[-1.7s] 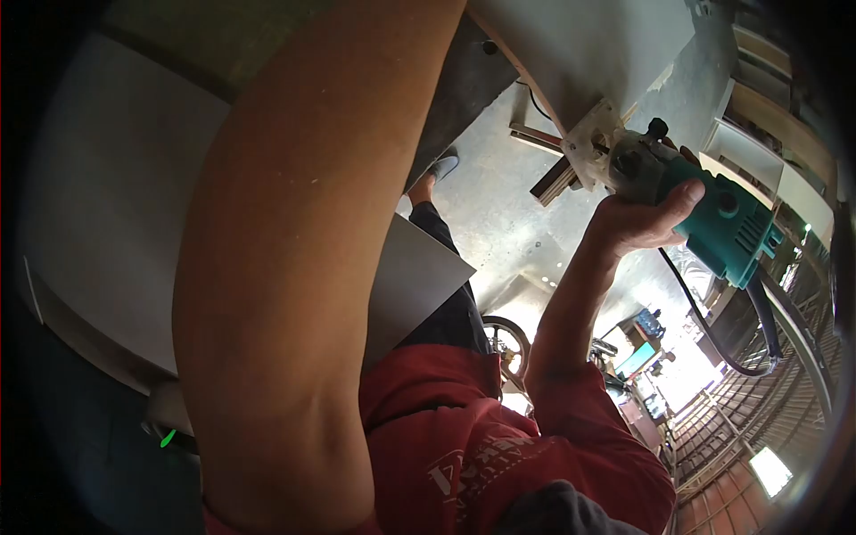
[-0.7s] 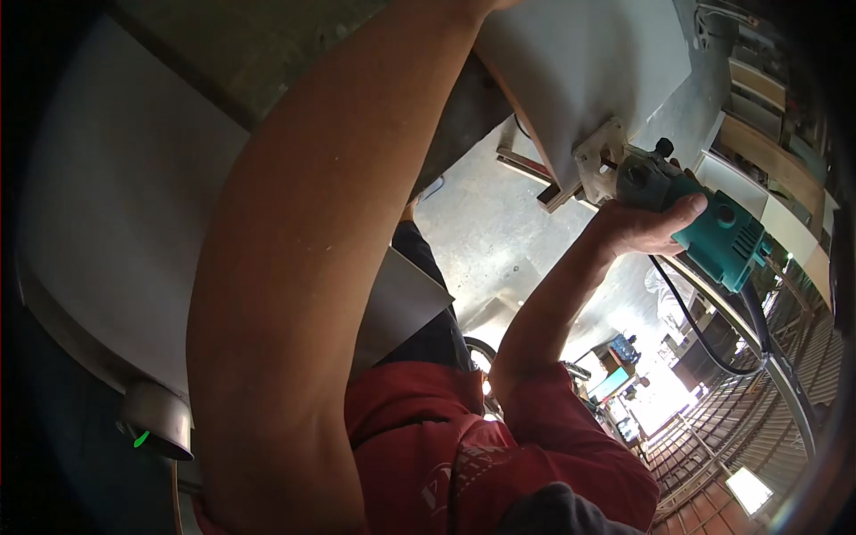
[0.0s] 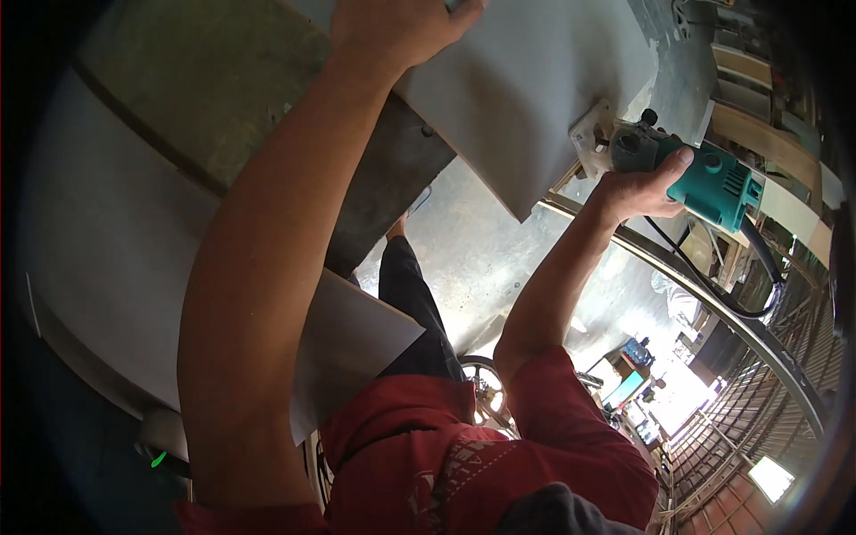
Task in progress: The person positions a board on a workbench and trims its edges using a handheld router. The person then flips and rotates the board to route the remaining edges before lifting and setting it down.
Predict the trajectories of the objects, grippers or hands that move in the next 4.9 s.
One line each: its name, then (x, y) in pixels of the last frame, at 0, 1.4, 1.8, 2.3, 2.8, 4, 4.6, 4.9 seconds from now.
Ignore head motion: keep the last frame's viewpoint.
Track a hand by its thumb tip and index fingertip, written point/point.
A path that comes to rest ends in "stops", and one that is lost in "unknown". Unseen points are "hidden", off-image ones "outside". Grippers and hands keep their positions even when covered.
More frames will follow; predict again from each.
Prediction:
teal handheld trim router: (671, 166) (673, 164) (673, 164) (668, 218) (587, 400) (542, 470) stops
right hand: (691, 150)/(682, 147) (688, 151)/(697, 150) (687, 149)/(697, 147) (694, 208)/(688, 197) (564, 406)/(582, 385) (545, 477)/(552, 455) (549, 471)/(552, 450) (545, 476)/(547, 455)

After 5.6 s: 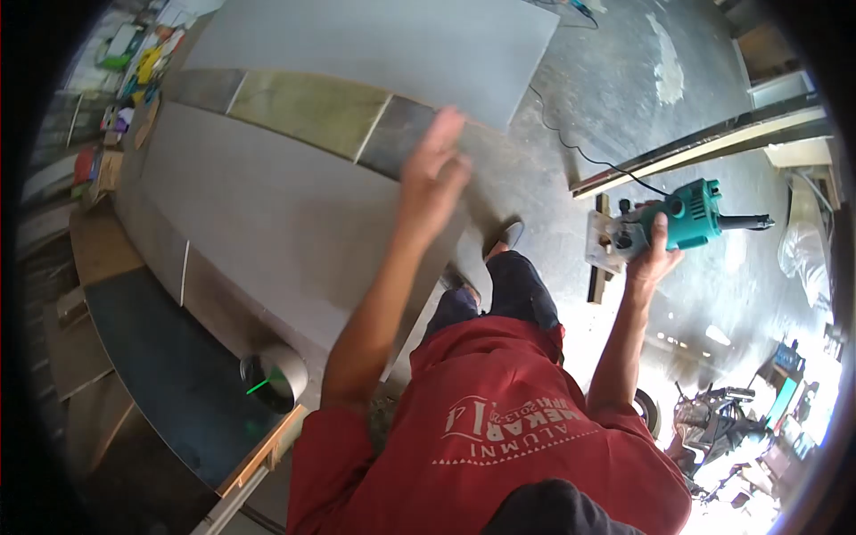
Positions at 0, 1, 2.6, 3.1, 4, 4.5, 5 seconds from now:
teal handheld trim router: (665, 225) (566, 102) (548, 93) (543, 95) (544, 95) (550, 99) (564, 116)
left hand: (464, 154)/(445, 107) (418, 52)/(388, 41) unknown
right hand: (661, 209)/(660, 197) (552, 89)/(566, 86) (531, 77)/(555, 76) (528, 78)/(545, 75) (531, 80)/(548, 81) (539, 84)/(555, 80) (550, 104)/(574, 99)

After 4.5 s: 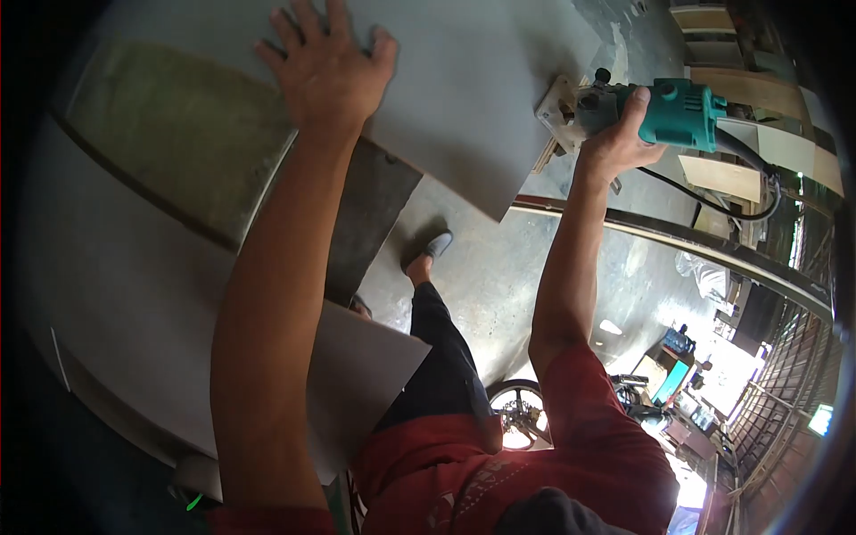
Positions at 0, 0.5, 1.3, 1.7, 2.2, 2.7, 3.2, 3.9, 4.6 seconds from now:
teal handheld trim router: (639, 112) (605, 124) (660, 113) (633, 9) outside (559, 4) (579, 75) (553, 120) (526, 94)
left hand: (383, 31)/outside (342, 168)/(304, 137) (469, 207)/(465, 174) (527, 124)/(517, 91) (410, 244)/(383, 263) (482, 106)/(444, 94) (368, 227)/(342, 256) (389, 219)/(356, 244) unknown
right hand: (642, 90)/(650, 92) (600, 104)/(624, 109) (669, 101)/(660, 90) (651, 3)/outside outside (559, 12)/outside (572, 92)/(553, 62) (548, 130)/(524, 103) (519, 102)/(500, 73)

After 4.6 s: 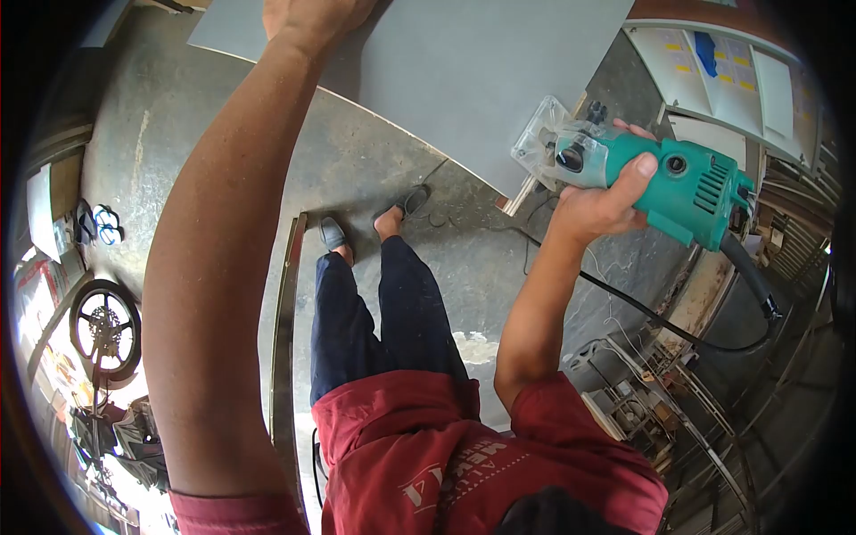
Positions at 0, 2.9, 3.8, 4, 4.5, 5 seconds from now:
teal handheld trim router: (642, 177) (627, 213) (612, 195) (610, 200) (608, 204) (605, 211)
right hand: (647, 153)/(660, 136) (645, 203)/(646, 168) (619, 180)/(628, 158) (616, 184)/(629, 163) (611, 189)/(634, 173) (606, 199)/(635, 180)

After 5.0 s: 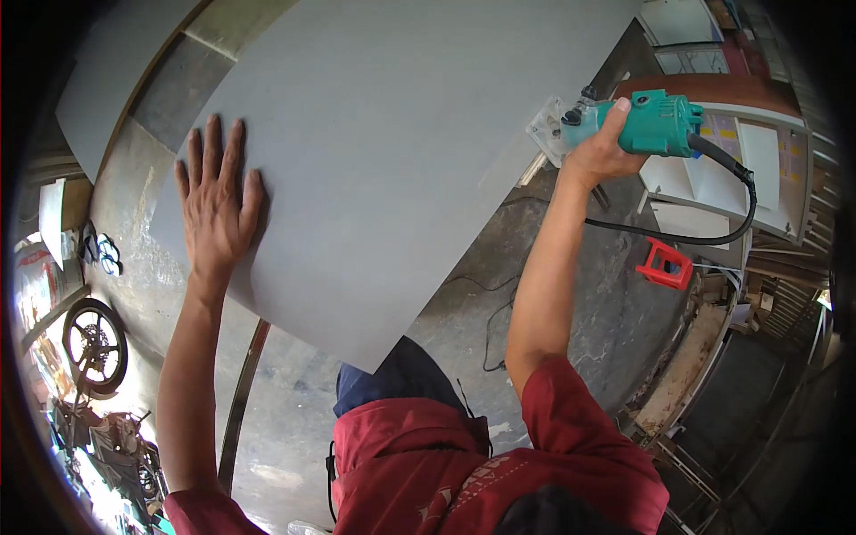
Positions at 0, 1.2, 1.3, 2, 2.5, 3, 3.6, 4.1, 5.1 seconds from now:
teal handheld trim router: (625, 126) (673, 239) (676, 233) (654, 139) (649, 127) (653, 92) (664, 49) (668, 23) outside
left hand: (246, 172)/(238, 121) (586, 116)/(597, 102) (573, 130)/(581, 113) outside outside unknown
right hand: (624, 100)/(640, 105) (669, 232)/(670, 225) (669, 226)/(671, 219) (637, 117)/(655, 120) (634, 103)/(649, 108) (643, 74)/(648, 76) (659, 31)/(664, 39) (663, 9)/(672, 19) outside

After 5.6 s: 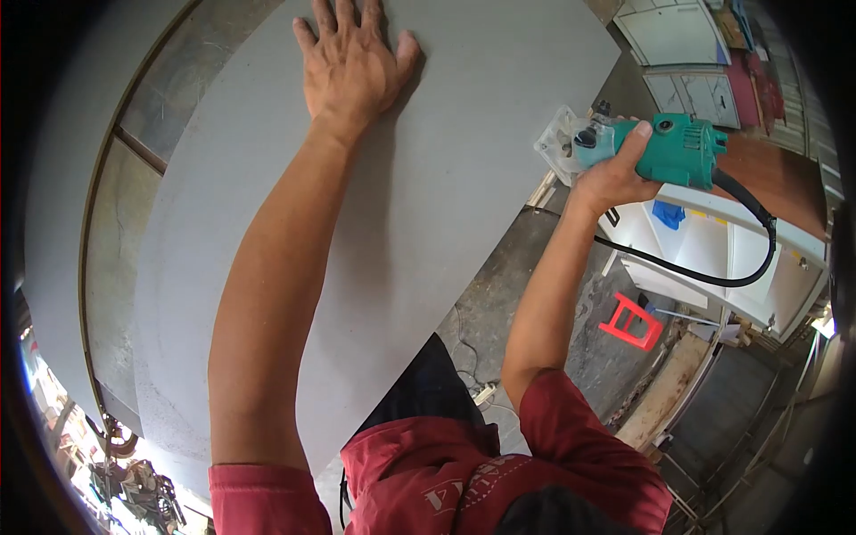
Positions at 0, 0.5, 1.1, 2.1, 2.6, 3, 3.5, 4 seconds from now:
teal handheld trim router: (642, 148) (656, 103) (663, 65) (675, 49) (693, 170) (685, 182) (682, 135) (754, 121)
left hand: (410, 32)/outside (398, 36)/outside (388, 40)/outside (394, 35)/outside (588, 117)/(602, 79) (618, 49)/(613, 39) (635, 114)/(627, 102) (781, 151)/(775, 109)
right hand: (644, 123)/(648, 125) (655, 80)/(660, 86) (661, 45)/(667, 53) (678, 34)/(678, 42) (707, 159)/(691, 156) (684, 178)/(679, 171) (683, 133)/(675, 126) (735, 140)/(719, 103)

